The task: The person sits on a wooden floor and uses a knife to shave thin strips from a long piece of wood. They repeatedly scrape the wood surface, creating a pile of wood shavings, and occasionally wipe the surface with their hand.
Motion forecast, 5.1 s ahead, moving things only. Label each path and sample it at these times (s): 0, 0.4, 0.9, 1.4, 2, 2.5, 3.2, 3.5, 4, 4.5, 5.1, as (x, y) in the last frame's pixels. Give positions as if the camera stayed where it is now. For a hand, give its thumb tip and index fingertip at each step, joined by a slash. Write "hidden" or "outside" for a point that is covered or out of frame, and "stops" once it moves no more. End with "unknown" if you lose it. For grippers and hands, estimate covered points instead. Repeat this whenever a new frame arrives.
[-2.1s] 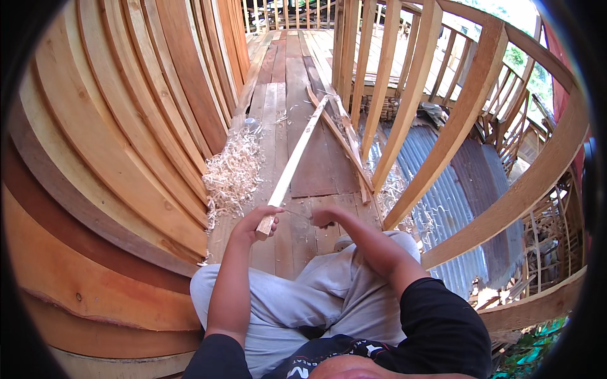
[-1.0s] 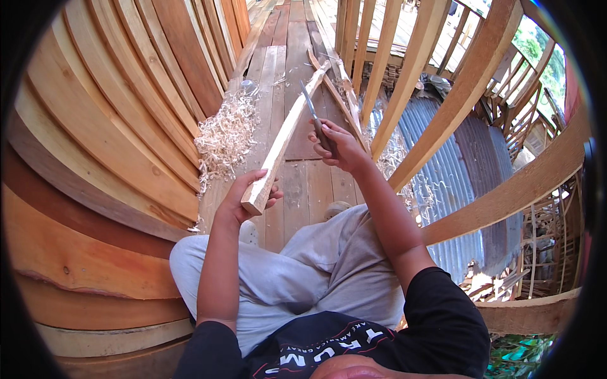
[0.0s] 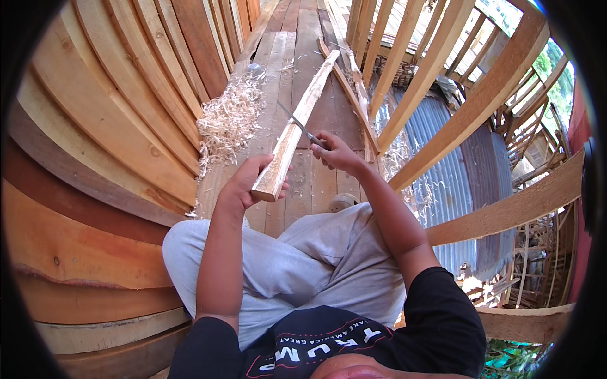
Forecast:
long pale wooden stick: (298, 121) (294, 124) (291, 130) (289, 135) (289, 134) (291, 133) (291, 135) (291, 133) (291, 131) (288, 132) (294, 128)
knife with dark handle: (305, 133) (290, 138) (285, 165) (291, 150) (295, 150) (305, 131) (304, 133) (299, 139) (295, 145) (289, 153) (297, 161)
left hand: (269, 153)/(285, 161) (262, 162)/(274, 175) (262, 170)/(282, 186) (261, 178)/(282, 189) (253, 176)/(273, 188) (257, 178)/(275, 190) (262, 176)/(279, 187) (264, 171)/(282, 183) (264, 169)/(283, 183) (262, 170)/(280, 183) (262, 171)/(277, 186)
right hand: (313, 149)/(313, 149) (299, 151)/(301, 161) (297, 153)/(307, 170) (307, 146)/(313, 161) (308, 139)/(316, 153) (314, 136)/(320, 150) (320, 134)/(325, 146) (313, 138)/(321, 148) (307, 139)/(314, 152) stops

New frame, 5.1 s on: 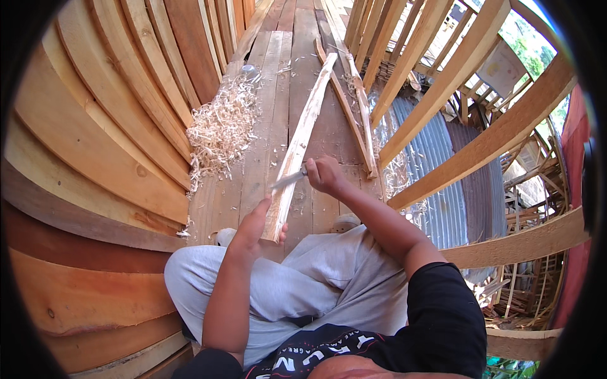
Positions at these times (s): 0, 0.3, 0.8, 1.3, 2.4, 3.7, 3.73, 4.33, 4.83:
knife with dark handle: (298, 176) (311, 138) (311, 134) (314, 133) (303, 145) (339, 134) (339, 134) (326, 119) (317, 142)
left hand: (265, 193)/(281, 208) (269, 194)/(289, 209) (269, 195)/(290, 212) (270, 198)/(289, 214) (265, 196)/(287, 208) (270, 204)/(294, 220) (271, 204)/(294, 220) (277, 205)/(290, 219) (282, 207)/(287, 216)
right hand: (309, 156)/(313, 167) (318, 149)/(321, 162) (320, 144)/(321, 156) (321, 140)/(322, 154) (312, 143)/(318, 159) (355, 124)/(358, 138) (355, 123)/(358, 136) (318, 132)/(327, 142) (331, 163)/(332, 166)

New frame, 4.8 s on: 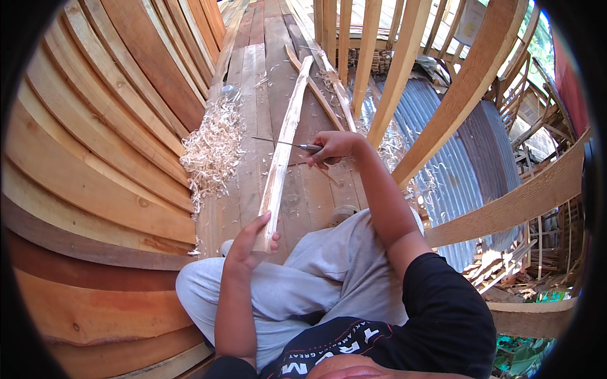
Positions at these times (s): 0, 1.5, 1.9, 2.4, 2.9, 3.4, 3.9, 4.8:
knife with dark handle: (294, 145) (283, 153) (281, 179) (276, 197) (279, 191) (279, 175) (296, 143) (292, 136)
left hand: (269, 213)/(278, 220) (275, 220)/(274, 221) (281, 223)/(278, 224) (291, 224)/(288, 226) (288, 228)/(287, 227) (288, 222)/(288, 221) (294, 227)/(293, 225) (290, 220)/(290, 218)
right hand: (311, 162)/(314, 164) (294, 165)/(298, 162) (295, 184)/(298, 180) (290, 192)/(300, 193) (293, 180)/(302, 184) (296, 161)/(304, 170) (314, 137)/(320, 145) (298, 136)/(313, 145)

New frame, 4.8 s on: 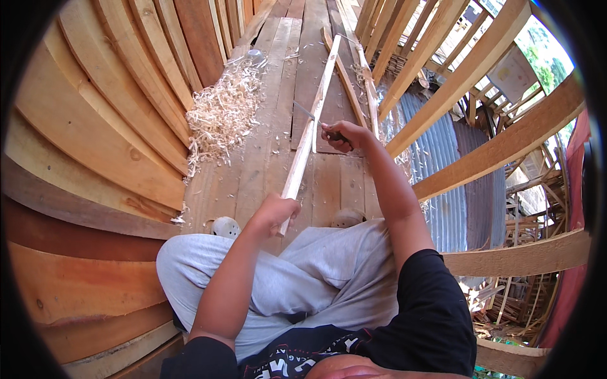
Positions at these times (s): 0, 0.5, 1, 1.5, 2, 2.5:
knife with dark handle: (318, 121) (320, 110) (346, 119) (315, 110) (317, 112) (362, 106)
right hand: (323, 122)/(337, 137) (325, 116)/(332, 121) (345, 109)/(340, 117) (319, 115)/(325, 124) (321, 113)/(326, 133) (360, 96)/(351, 110)

